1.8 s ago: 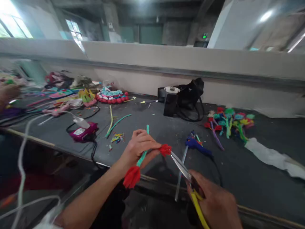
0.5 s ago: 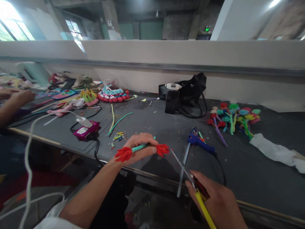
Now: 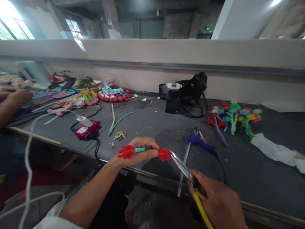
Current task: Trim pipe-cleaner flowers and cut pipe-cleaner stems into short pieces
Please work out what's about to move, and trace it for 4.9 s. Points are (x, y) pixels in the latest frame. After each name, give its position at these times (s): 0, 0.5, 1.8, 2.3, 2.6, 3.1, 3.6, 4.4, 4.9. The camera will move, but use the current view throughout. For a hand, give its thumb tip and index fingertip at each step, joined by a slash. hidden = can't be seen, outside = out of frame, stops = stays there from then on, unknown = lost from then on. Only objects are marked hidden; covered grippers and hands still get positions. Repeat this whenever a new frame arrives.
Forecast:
left hand: (159, 153)/(159, 155) (158, 151)/(158, 155) (154, 149)/(153, 154) (156, 150)/(152, 156) unknown
right hand: (196, 184)/(190, 174) (196, 186)/(191, 177) (191, 183)/(187, 175) (193, 182)/(188, 175) (196, 184)/(189, 177) (192, 180)/(190, 176) (187, 183)/(186, 177) (187, 184)/(187, 181) (194, 183)/(186, 181)

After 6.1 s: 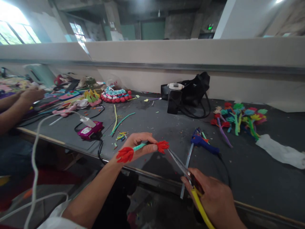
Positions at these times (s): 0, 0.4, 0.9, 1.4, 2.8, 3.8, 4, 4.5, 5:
yellow-handled scissors: (190, 180) (189, 180) (190, 181) (188, 178) (208, 177) (193, 175) stops
bunch of red pipe-cleaner flowers: (141, 147) (140, 147) (141, 148) (141, 144) (154, 143) (159, 152) (158, 153) (159, 154) (159, 155)
left hand: (157, 148)/(158, 147) (156, 148)/(157, 147) (158, 150)/(159, 149) (156, 145)/(158, 146) (167, 137)/(166, 147) (172, 146)/(174, 147) (171, 147)/(174, 147) (174, 147)/(175, 148) (175, 148)/(175, 151)
right hand: (187, 179)/(188, 175) (187, 179)/(187, 174) (190, 181)/(188, 178) (196, 181)/(186, 176) (196, 178)/(195, 168) (190, 172)/(189, 161) (190, 172)/(189, 161) (191, 173)/(190, 162) (189, 174)/(188, 163)

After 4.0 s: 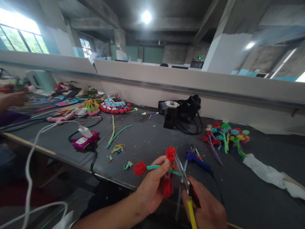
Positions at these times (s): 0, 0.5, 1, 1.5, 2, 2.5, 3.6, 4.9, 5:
yellow-handled scissors: (188, 192) (189, 192) (189, 193) (188, 195) (190, 195) (194, 194) (198, 196) (188, 192) (188, 191)
left hand: (170, 162)/(172, 162) (172, 162)/(173, 163) (173, 164)/(173, 167) (174, 165)/(173, 168) (173, 164)/(173, 167) (175, 163)/(176, 169) (174, 163)/(173, 169) (172, 162)/(170, 160) (172, 161)/(170, 160)
right hand: (187, 189)/(185, 177) (188, 190)/(187, 178) (186, 192)/(185, 180) (185, 194)/(183, 183) (184, 192)/(183, 187) (184, 191)/(181, 189) (188, 192)/(186, 187) (189, 191)/(187, 180) (189, 190)/(187, 180)

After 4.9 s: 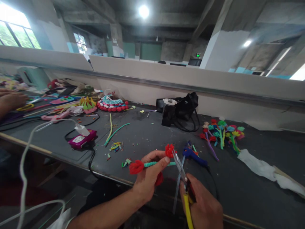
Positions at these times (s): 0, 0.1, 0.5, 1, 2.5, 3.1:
yellow-handled scissors: (185, 186) (185, 186) (186, 189) (201, 179) (192, 199) (194, 198)
bunch of red pipe-cleaner flowers: (153, 163) (153, 163) (151, 161) (169, 182) (173, 184) (174, 183)
left hand: (170, 158)/(168, 157) (169, 158)/(167, 157) (166, 154)/(164, 154) (181, 178)/(183, 177) (172, 161)/(171, 152) (173, 163)/(173, 154)
right hand: (185, 186)/(184, 176) (186, 185)/(184, 175) (182, 185)/(182, 176) (186, 175)/(185, 173) (183, 208)/(179, 210) (187, 208)/(182, 207)

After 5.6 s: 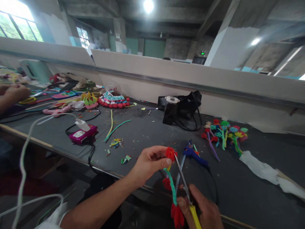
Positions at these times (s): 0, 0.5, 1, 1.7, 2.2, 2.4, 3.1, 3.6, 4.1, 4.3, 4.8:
yellow-handled scissors: (189, 198) (189, 197) (188, 196) (188, 195) (196, 196) (198, 193) (193, 197) (190, 198) stops
bunch of red pipe-cleaner flowers: (172, 184) (175, 186) (175, 186) (175, 187) (175, 186) (169, 185) (162, 182) (160, 182) (157, 181) (164, 185) (167, 186)
left hand: (175, 163)/(173, 154) (175, 165)/(175, 157) (176, 165)/(176, 158) (177, 167)/(176, 160) (175, 166)/(175, 158) (174, 163)/(176, 155) (173, 160)/(176, 152) (174, 162)/(177, 153) (175, 164)/(179, 157) stops
right hand: (180, 198)/(180, 195) (183, 197)/(184, 185) (184, 199)/(184, 184) (182, 196)/(185, 184) (186, 192)/(188, 191) (187, 190)/(190, 182) (183, 194)/(186, 190) (181, 194)/(182, 195) (182, 194)/(184, 184) stops

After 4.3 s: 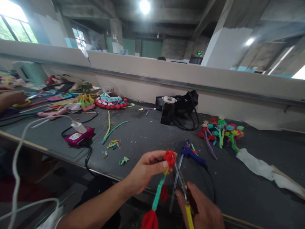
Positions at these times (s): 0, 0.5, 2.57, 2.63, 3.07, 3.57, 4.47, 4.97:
yellow-handled scissors: (186, 197) (186, 196) hidden hidden hidden hidden (190, 196) (198, 196)
bunch of red pipe-cleaner flowers: (160, 186) (163, 186) (159, 184) (159, 184) (159, 186) (156, 185) (153, 183) (153, 183)

